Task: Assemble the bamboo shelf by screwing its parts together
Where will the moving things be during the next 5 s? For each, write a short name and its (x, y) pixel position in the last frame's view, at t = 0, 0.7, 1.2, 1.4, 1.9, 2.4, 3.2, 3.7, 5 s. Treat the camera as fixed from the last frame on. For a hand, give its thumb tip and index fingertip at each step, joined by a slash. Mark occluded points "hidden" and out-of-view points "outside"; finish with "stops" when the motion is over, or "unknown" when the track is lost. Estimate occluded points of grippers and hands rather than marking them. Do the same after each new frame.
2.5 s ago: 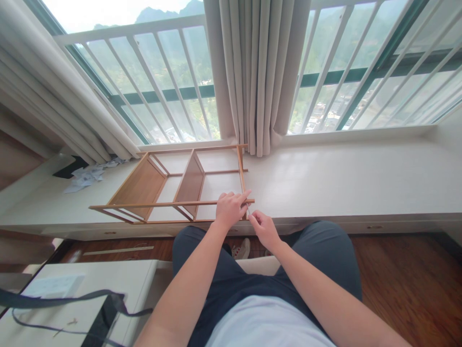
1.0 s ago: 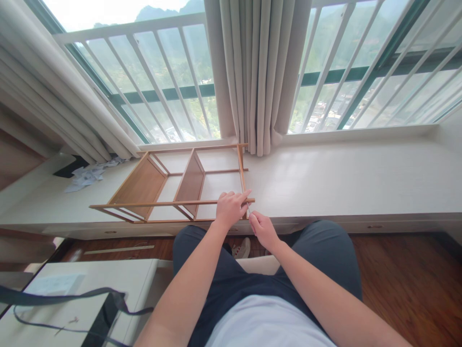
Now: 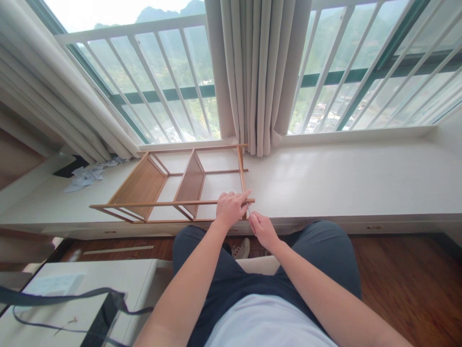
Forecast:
right hand: (251, 215)/(252, 227) (252, 214)/(252, 227) (252, 214)/(251, 227) (252, 214)/(251, 226) (252, 214)/(251, 223) (251, 213)/(252, 222) (250, 213)/(252, 222) (250, 214)/(252, 223) (249, 204)/(252, 214)

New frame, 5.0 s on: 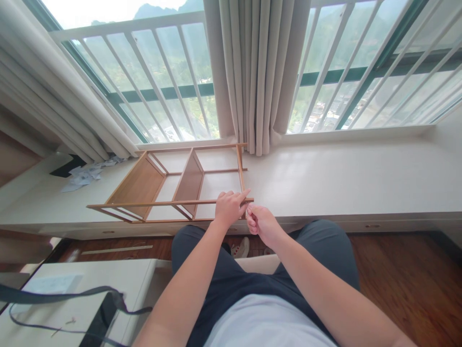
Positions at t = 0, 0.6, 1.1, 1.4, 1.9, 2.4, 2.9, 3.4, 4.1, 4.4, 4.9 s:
right hand: (248, 203)/(251, 213) (249, 214)/(254, 223) (247, 212)/(253, 223) (247, 210)/(251, 221) (248, 209)/(250, 221) (246, 214)/(250, 221) stops

